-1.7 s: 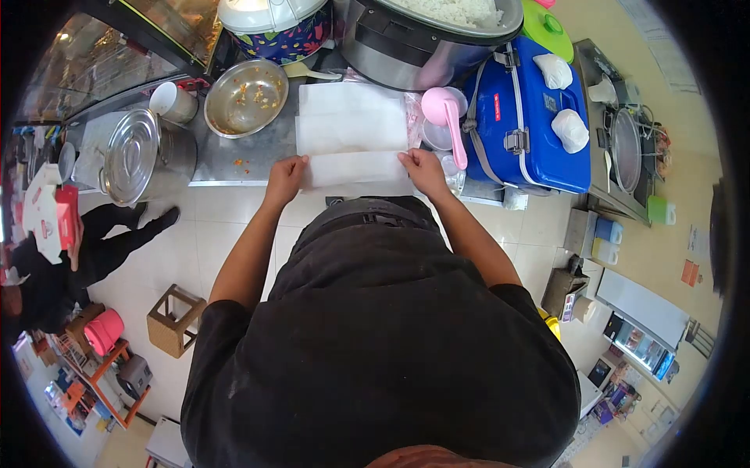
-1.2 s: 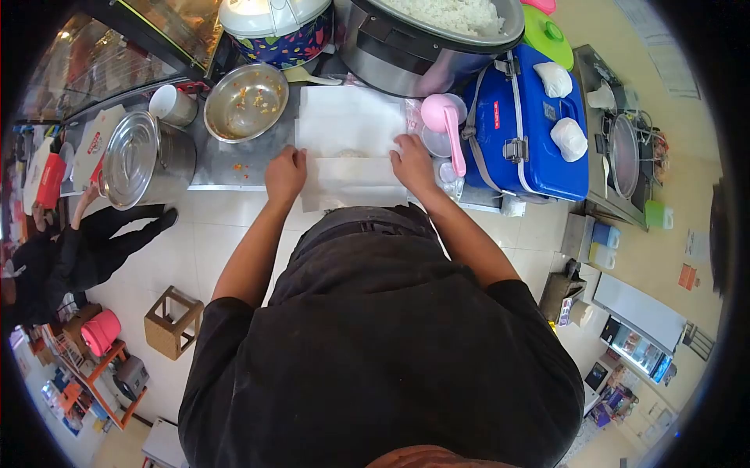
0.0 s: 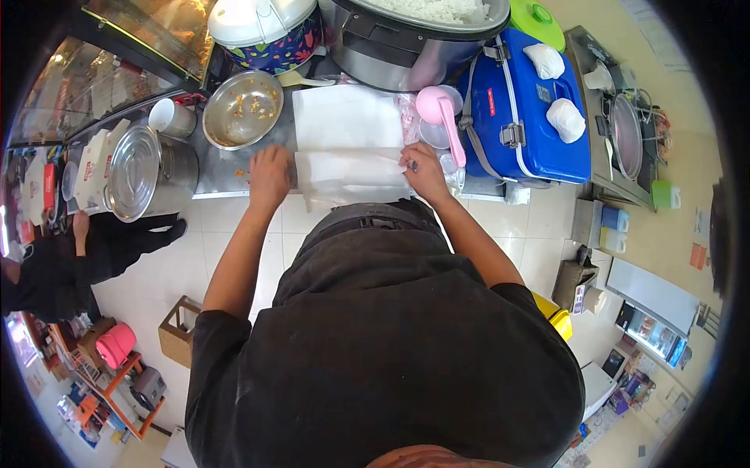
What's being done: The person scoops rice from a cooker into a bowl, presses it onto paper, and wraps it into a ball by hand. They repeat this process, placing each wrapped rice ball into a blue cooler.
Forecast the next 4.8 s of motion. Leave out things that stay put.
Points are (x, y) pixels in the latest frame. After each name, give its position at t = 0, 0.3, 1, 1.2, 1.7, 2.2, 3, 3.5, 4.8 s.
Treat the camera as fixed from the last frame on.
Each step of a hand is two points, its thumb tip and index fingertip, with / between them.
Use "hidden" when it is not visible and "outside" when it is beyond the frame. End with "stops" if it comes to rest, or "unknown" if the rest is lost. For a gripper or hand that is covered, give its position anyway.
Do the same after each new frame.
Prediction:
pink plastic rice scoop: (438, 109) (438, 109) (438, 109) (438, 109) (438, 109) (438, 109) (438, 109) (438, 109) (427, 58)
rice portion in white wrapping paper: (352, 165) (359, 164) (349, 167) (347, 163) (347, 160) (345, 171) (368, 142) (476, 148) (573, 91)
left hand: (289, 167)/(290, 158) (348, 178)/(356, 145) (321, 183)/(322, 174) (321, 173)/(320, 170) (325, 159)/(327, 149) (325, 181)/(326, 176) (359, 166)/(355, 116) (401, 131)/(447, 108) unknown
right hand: (407, 169)/(405, 163) (407, 171)/(404, 166) (373, 182)/(373, 172) (372, 173)/(375, 169) (364, 152)/(362, 148) (371, 180)/(363, 170) (383, 152)/(379, 133) (483, 155)/(494, 117) (461, 75)/(465, 38)

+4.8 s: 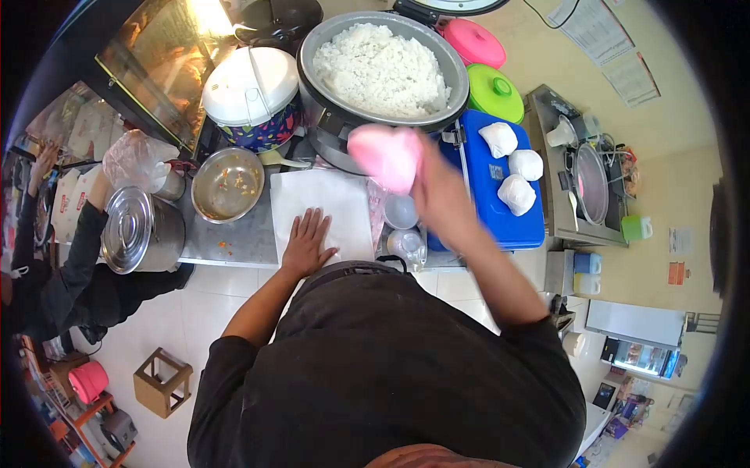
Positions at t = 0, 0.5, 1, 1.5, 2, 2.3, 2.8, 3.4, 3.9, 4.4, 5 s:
pink plastic rice scoop: (387, 157) (370, 98) (394, 66) (372, 86) (396, 100) (384, 75) (320, 230) (329, 211) (402, 203) stops
rice portion in white wrapping paper: (325, 214) (325, 214) (325, 214) (325, 214) (325, 214) (325, 214) (325, 214) (323, 221) (327, 216) (323, 218) (329, 232)
right hand: (413, 175)/(419, 139) (393, 93)/(389, 84) (412, 75)/(404, 61) (394, 88)/(396, 81) (422, 100)/(413, 94) (404, 92)/(402, 96) (344, 242)/(321, 221) (348, 227)/(343, 194) (413, 223)/(419, 196) (353, 252)/(351, 240) (364, 239)/(375, 246)

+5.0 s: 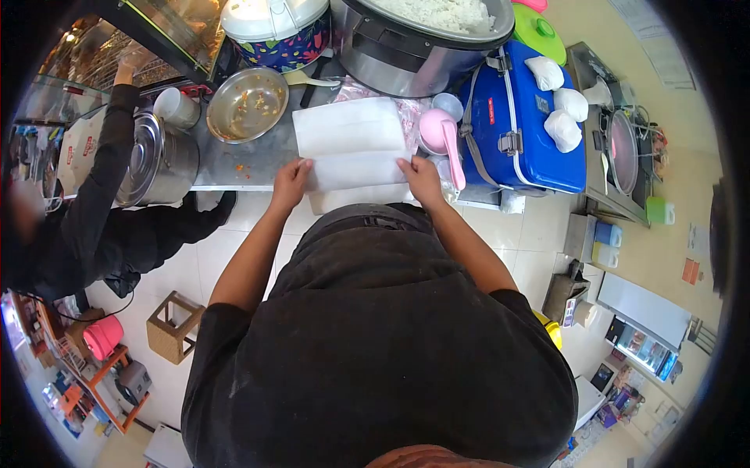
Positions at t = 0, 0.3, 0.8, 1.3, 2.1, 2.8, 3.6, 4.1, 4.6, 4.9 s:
rice portion in white wrapping paper: (354, 161) (355, 162) (354, 161) (355, 162) (360, 166) (365, 172) (352, 166) (352, 169) (352, 176) (352, 175)
left hand: (312, 162)/(311, 171) (314, 160)/(307, 172) (313, 139)/(317, 123) (314, 155)/(316, 145) (355, 148)/(363, 123) (341, 197)/(354, 171) (327, 172)/(324, 163) (333, 164)/(331, 159) (330, 188)/(332, 182) (333, 180)/(335, 163)
right hand: (396, 163)/(407, 171) (392, 161)/(402, 168) (384, 131)/(383, 119) (395, 156)/(400, 150) (401, 177)/(400, 171) (408, 178)/(401, 170) (376, 171)/(381, 168) (370, 161)/(366, 157) (375, 188)/(369, 170) (375, 191)/(368, 170)

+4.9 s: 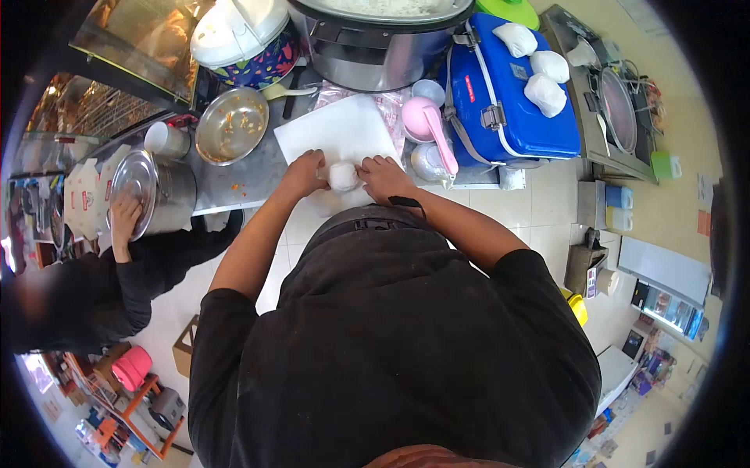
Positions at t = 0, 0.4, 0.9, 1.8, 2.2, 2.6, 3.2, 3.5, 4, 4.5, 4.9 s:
pink plastic rice scoop: (424, 119) (424, 119) (424, 119) (424, 119) (398, 78) outside outside (377, 3) (337, 149) (416, 99) (423, 106)
rice portion in white wrapping paper: (343, 177) (372, 144) (430, 171) (574, 121) stops
left hand: (326, 185)/(324, 167) (356, 162)/(355, 136) (400, 161)/(428, 140) (335, 169)/(333, 139) (329, 175)/(326, 151) (328, 173)/(322, 152) (329, 173)/(323, 150) (328, 176)/(321, 152) (326, 202)/(324, 188) (322, 190)/(320, 187) (313, 170)/(310, 175)
right hand: (368, 188)/(358, 169) (364, 159)/(370, 134) (421, 180)/(414, 145) (444, 134)/(459, 102) (425, 92)/(423, 46) outside outside/(404, 0) (381, 37)/(378, 35) (351, 157)/(337, 134) (421, 109)/(429, 83) (381, 155)/(374, 127)

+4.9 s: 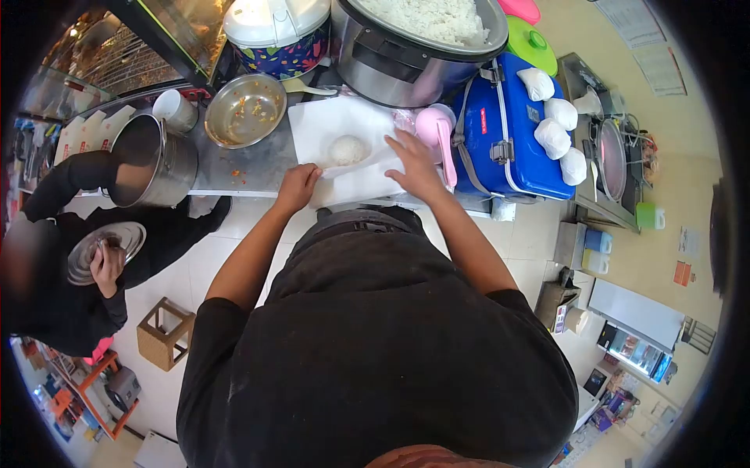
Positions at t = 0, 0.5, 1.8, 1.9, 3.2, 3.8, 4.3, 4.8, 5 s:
rice portion in white wrapping paper: (348, 152) (354, 152) (351, 155) (352, 156) (349, 176) (348, 175) (337, 169) stops
left hand: (320, 171)/(315, 175) (325, 185)/(324, 183) (321, 173)/(321, 172) (319, 169)/(322, 166) (304, 170)/(307, 182) (309, 171)/(304, 178) (302, 149)/(301, 137) (307, 155)/(309, 145) (302, 169)/(302, 164)
right hand: (390, 168)/(390, 140) (390, 174)/(389, 169) (394, 165)/(395, 166) (393, 164)/(396, 164) (392, 169)/(396, 174) (391, 168)/(395, 174) (370, 142)/(366, 130) (382, 158)/(381, 138) (397, 167)/(401, 159)

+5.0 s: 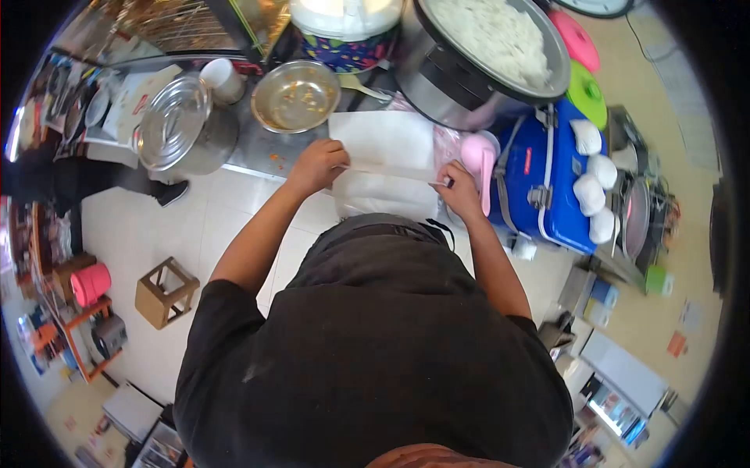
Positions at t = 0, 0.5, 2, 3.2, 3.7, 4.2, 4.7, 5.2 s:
pink plastic rice scoop: (479, 157) (479, 157) (479, 157) (479, 157) (479, 157) (479, 157) (479, 157) (485, 129)
rice portion in white wrapping paper: (384, 181) (389, 184) (386, 179) (389, 177) (434, 210) (572, 222) stops
left hand: (344, 170)/(345, 165) (370, 158)/(377, 133) (370, 169)/(379, 162) (370, 179)/(383, 164) (415, 218)/(455, 189) (403, 175)/(431, 156) (383, 189)/(397, 155) (375, 191)/(380, 160)
right hand: (436, 187)/(443, 181) (430, 201)/(435, 197) (402, 179)/(401, 173) (398, 201)/(407, 176) (453, 198)/(422, 187) (570, 220)/(585, 226) (495, 215)/(516, 197) (511, 164)/(522, 124)

